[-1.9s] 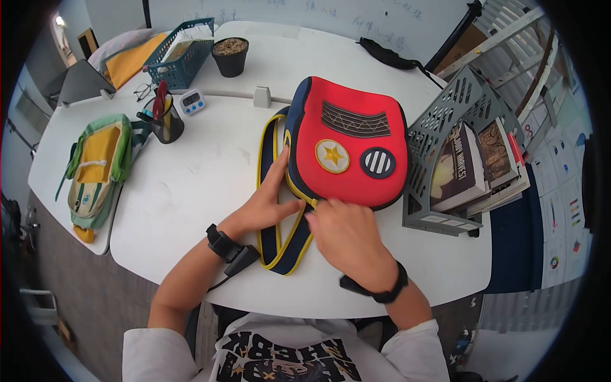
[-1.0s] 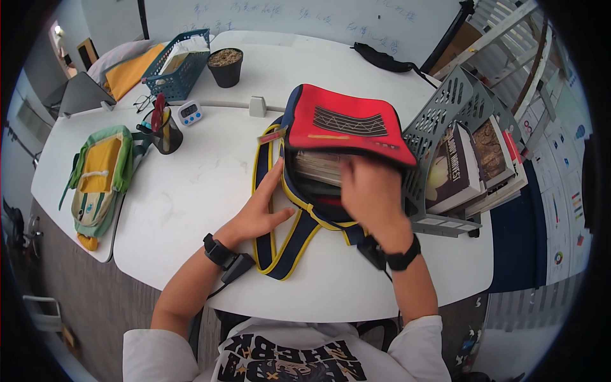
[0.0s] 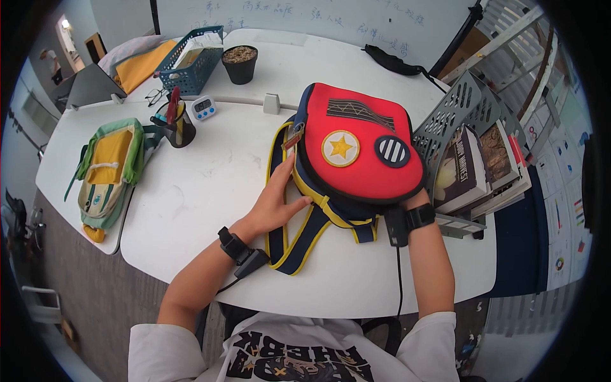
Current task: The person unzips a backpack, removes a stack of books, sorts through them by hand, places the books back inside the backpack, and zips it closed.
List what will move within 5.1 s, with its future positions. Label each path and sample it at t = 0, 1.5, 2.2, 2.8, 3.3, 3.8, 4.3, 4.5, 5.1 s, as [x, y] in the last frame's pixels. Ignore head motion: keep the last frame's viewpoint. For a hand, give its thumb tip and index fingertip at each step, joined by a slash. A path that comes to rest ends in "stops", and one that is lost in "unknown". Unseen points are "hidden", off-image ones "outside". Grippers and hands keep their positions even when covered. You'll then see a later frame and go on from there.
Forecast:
red backpack with navy and yellow trim: [357, 145] [366, 95] stops
worn coverless book with yellow highlighting: hidden [348, 171] [342, 192] [339, 194] [322, 195] [325, 197] [313, 198] [309, 198] [259, 162]
orange and blue book: hidden hidden hidden hidden hidden hidden [357, 213] [353, 206] [333, 200]
purple book with cartoon faces: hidden [301, 194] [322, 176] [342, 157] [366, 196] [369, 194] [365, 200] [365, 200] [376, 197]
left hand: [309, 199]/[293, 151] [266, 164]/[261, 159] [303, 194]/[292, 161] [305, 231]/[298, 172] [309, 197]/[297, 189] [305, 202]/[284, 182] [301, 195]/[282, 186] [296, 192]/[283, 183] [239, 154]/[247, 150]
right hand: [395, 154]/[390, 139] [375, 185]/[369, 170] [361, 238]/[368, 197] [354, 232]/[359, 190] [365, 199]/[348, 198] [362, 203]/[352, 199] [356, 209]/[349, 201] [351, 210]/[350, 200] [366, 202]/[359, 192]

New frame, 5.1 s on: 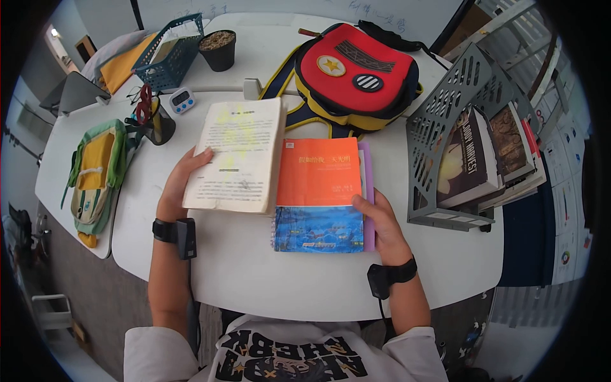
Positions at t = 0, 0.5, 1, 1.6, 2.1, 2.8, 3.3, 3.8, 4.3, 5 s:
worn coverless book with yellow highlighting: [237, 156] [233, 148] [276, 181] [256, 180] [258, 171] [254, 189] [263, 190] [272, 192] [277, 152] [325, 181]
orange and blue book: [319, 195] [363, 179] [373, 180] [308, 196] [298, 196] [258, 208] [262, 180] [240, 141] [317, 207] [329, 216]
purple book with cartoon faces: [368, 191] [308, 185] [321, 191] [365, 194] [430, 157] [314, 195] [339, 183] [339, 194] [367, 198] [400, 190]
left hand: [210, 150]/[222, 143] [202, 148]/[219, 142] [259, 173]/[261, 162] [281, 192]/[268, 177] [277, 190]/[269, 175] [265, 180]/[270, 176] [244, 168]/[246, 159] [232, 170]/[245, 166] [285, 199]/[264, 162] [296, 217]/[265, 146]
right hand: [356, 198]/[349, 184] [397, 202]/[388, 176] [396, 199]/[373, 181] [363, 209]/[350, 187] [451, 213]/[462, 187] [348, 206]/[346, 195] [370, 191]/[368, 181] [351, 194]/[352, 186] [340, 212]/[351, 188] [342, 244]/[384, 172]

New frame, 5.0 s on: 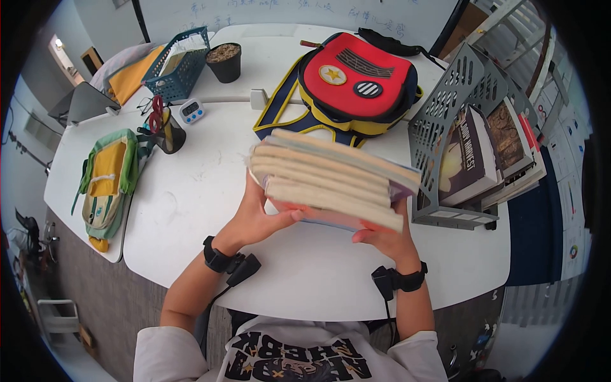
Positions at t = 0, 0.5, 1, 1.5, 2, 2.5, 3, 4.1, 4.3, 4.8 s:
red backpack with navy and yellow trim: [358, 80] [358, 80] [358, 80] [358, 80] [358, 80] [358, 80] [358, 80] [376, 82] [368, 78] [370, 112]
worn coverless book with yellow highlighting: [329, 183] [328, 178] [328, 175] [326, 170] [307, 177] [361, 182] [354, 157] hidden hidden [367, 190]
orange and blue book: [334, 216] [323, 215] [325, 212] [321, 209] [297, 212] [310, 181] [315, 167] [380, 208] [392, 172] [378, 149]
purple book with cartoon faces: [401, 189] [404, 194] [404, 187] [402, 185] [381, 191] [378, 183] [367, 152] [435, 175] [428, 94] [430, 181]
left hand: [303, 216]/[272, 152] [304, 223]/[292, 162] [309, 216]/[296, 164] [306, 215]/[302, 173] [287, 215]/[286, 174] [296, 206]/[294, 172] [298, 185]/[305, 178] [351, 75]/[353, 68] [357, 60]/[353, 54] [368, 94]/[360, 87]
right hand: [348, 242]/[386, 173] [372, 216]/[371, 177] [371, 204]/[370, 179] [368, 240]/[370, 181] [354, 227]/[363, 179] [363, 211]/[358, 181] [321, 243]/[363, 182] [425, 257]/[424, 222] [425, 224]/[427, 199] [394, 167]/[397, 152]

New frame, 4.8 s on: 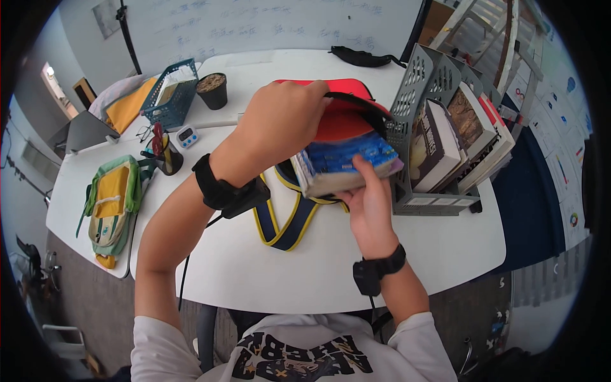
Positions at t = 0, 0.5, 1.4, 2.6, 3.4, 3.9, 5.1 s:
red backpack with navy and yellow trim: [336, 119] [320, 129] stops
worn coverless book with yellow highlighting: [339, 183] [325, 160] hidden hidden hidden hidden hidden
left hand: [323, 104]/[317, 99] [310, 146]/[311, 134] [265, 130]/[265, 119] [239, 138]/[251, 155] [280, 134]/[274, 149] [280, 130]/[279, 143] [278, 129]/[277, 142]
right hand: [357, 160]/[362, 149] [337, 146]/[347, 138] [291, 168]/[293, 144] [281, 167]/[280, 152] [275, 158]/[276, 154] [274, 157]/[278, 145] [283, 164]/[283, 161]

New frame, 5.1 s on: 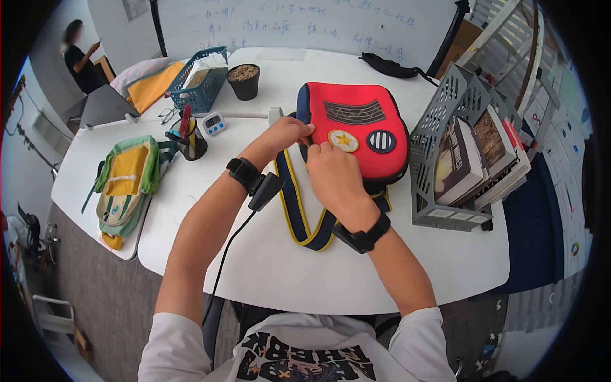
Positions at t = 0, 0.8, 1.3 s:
left hand: [315, 127]/[311, 140] [368, 183]/[372, 162] [351, 178]/[360, 162]
right hand: [319, 162]/[319, 159] [408, 179]/[413, 178] [414, 150]/[418, 148]

